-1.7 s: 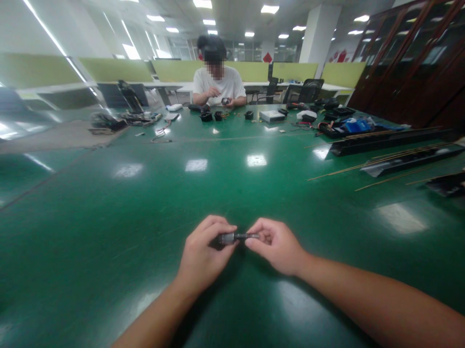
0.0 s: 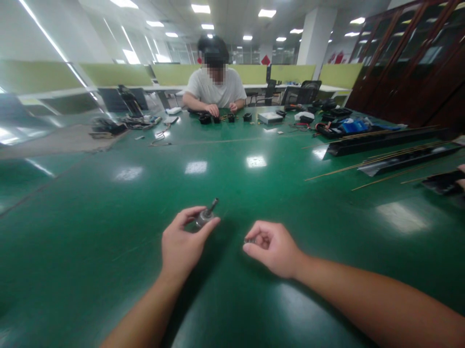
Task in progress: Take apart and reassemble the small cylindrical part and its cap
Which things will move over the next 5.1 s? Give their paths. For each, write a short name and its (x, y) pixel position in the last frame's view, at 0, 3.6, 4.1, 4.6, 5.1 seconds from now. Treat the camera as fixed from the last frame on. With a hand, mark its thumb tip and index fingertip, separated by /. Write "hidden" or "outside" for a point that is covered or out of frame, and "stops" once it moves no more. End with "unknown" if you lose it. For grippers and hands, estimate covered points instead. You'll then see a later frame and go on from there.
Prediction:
right hand: (244, 249)/(248, 246) (234, 288)/(235, 277) (235, 286)/(237, 277) (239, 275)/(239, 270) (249, 256)/(248, 252)

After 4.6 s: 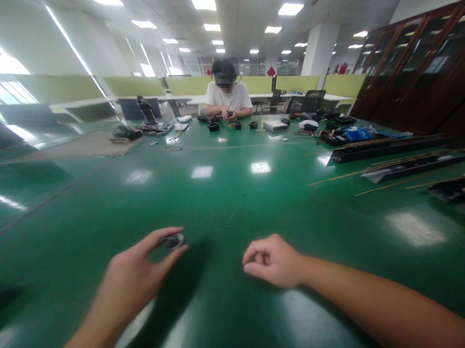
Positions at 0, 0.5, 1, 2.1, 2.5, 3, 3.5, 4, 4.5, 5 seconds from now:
small cylindrical metal part with shaft: hidden (243, 241) (243, 241) (244, 235) (243, 235) (244, 236) (241, 237) (239, 235) (236, 227) (241, 234)
right hand: (245, 270)/(246, 267) (255, 254)/(254, 251) (255, 254)/(255, 251) (255, 253)/(257, 251) (255, 255)/(253, 252) (255, 256)/(254, 253) (255, 256)/(260, 259) (254, 258)/(253, 255) stops

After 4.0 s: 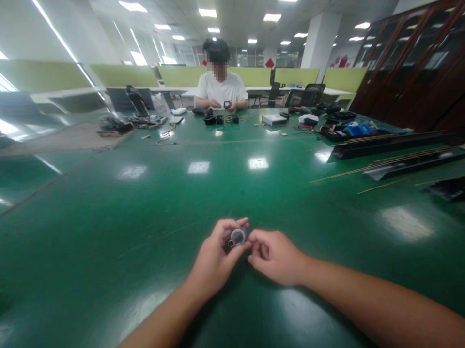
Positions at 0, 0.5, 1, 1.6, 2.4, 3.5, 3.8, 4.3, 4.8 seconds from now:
small cylindrical metal part with shaft: (237, 237) (233, 228) (239, 236) (240, 241) (242, 246) (241, 244) (239, 242) (237, 240) (234, 237)
left hand: (247, 243)/(240, 232) (242, 235)/(241, 225) (242, 239)/(240, 227) (243, 246)/(244, 236) (244, 249)/(245, 242) (242, 246)/(243, 239) (241, 247)/(241, 238) (239, 244)/(239, 235) (237, 242)/(235, 232)
right hand: (252, 260)/(251, 257) (252, 260)/(250, 256) (252, 259)/(249, 255) (251, 252)/(249, 233) (252, 252)/(249, 246) (251, 252)/(253, 247) (252, 250)/(253, 245) (251, 248)/(255, 243) (251, 244)/(256, 240)

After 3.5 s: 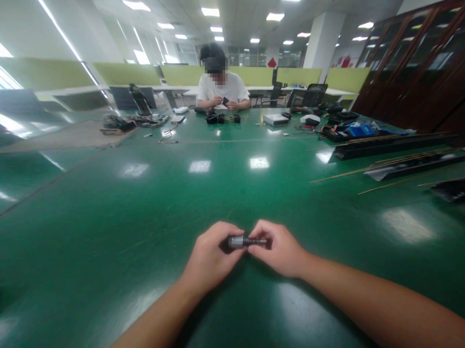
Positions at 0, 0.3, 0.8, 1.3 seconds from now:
small cylindrical metal part with shaft: (240, 242) (239, 240) (237, 237) (234, 235)
left hand: (242, 244)/(242, 237) (241, 244)/(241, 236) (239, 242)/(239, 233) (236, 240)/(235, 229)

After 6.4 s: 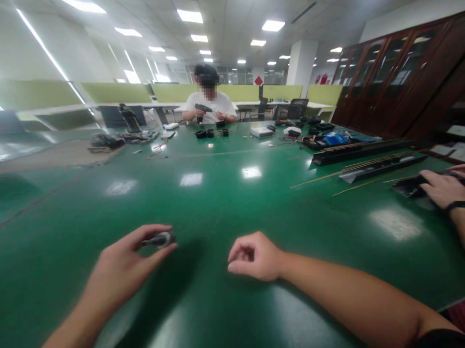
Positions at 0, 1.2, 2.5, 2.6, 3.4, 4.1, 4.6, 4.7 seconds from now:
small cylindrical metal part with shaft: (161, 240) (234, 243) (236, 238) stops
left hand: (189, 241)/(184, 229) (232, 243)/(237, 233) (240, 244)/(238, 233) (240, 244)/(239, 234) (240, 246)/(237, 235) (237, 244)/(237, 235) (238, 245)/(238, 234) (239, 247)/(237, 234)
right hand: (228, 272)/(232, 265) (244, 225)/(244, 242) (242, 224)/(245, 242) (241, 224)/(245, 242) (241, 224)/(244, 243) (241, 226)/(245, 245) stops

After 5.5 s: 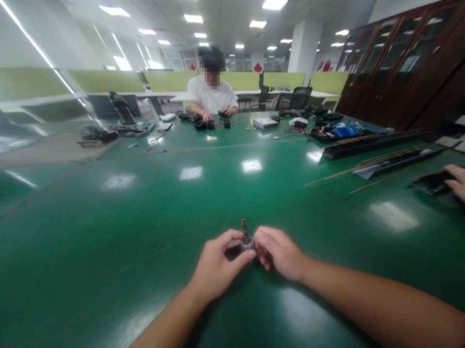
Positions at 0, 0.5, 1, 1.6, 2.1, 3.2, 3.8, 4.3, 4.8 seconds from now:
left hand: (255, 252)/(251, 243) (251, 249)/(247, 236) (251, 249)/(249, 239) (248, 245)/(249, 231) (248, 247)/(247, 237) (251, 244)/(250, 233) (250, 243)/(249, 231) stops
right hand: (255, 232)/(258, 252) (251, 238)/(256, 252) (252, 239)/(257, 255) (256, 236)/(255, 249) (256, 249)/(252, 230) (255, 245)/(254, 238) stops

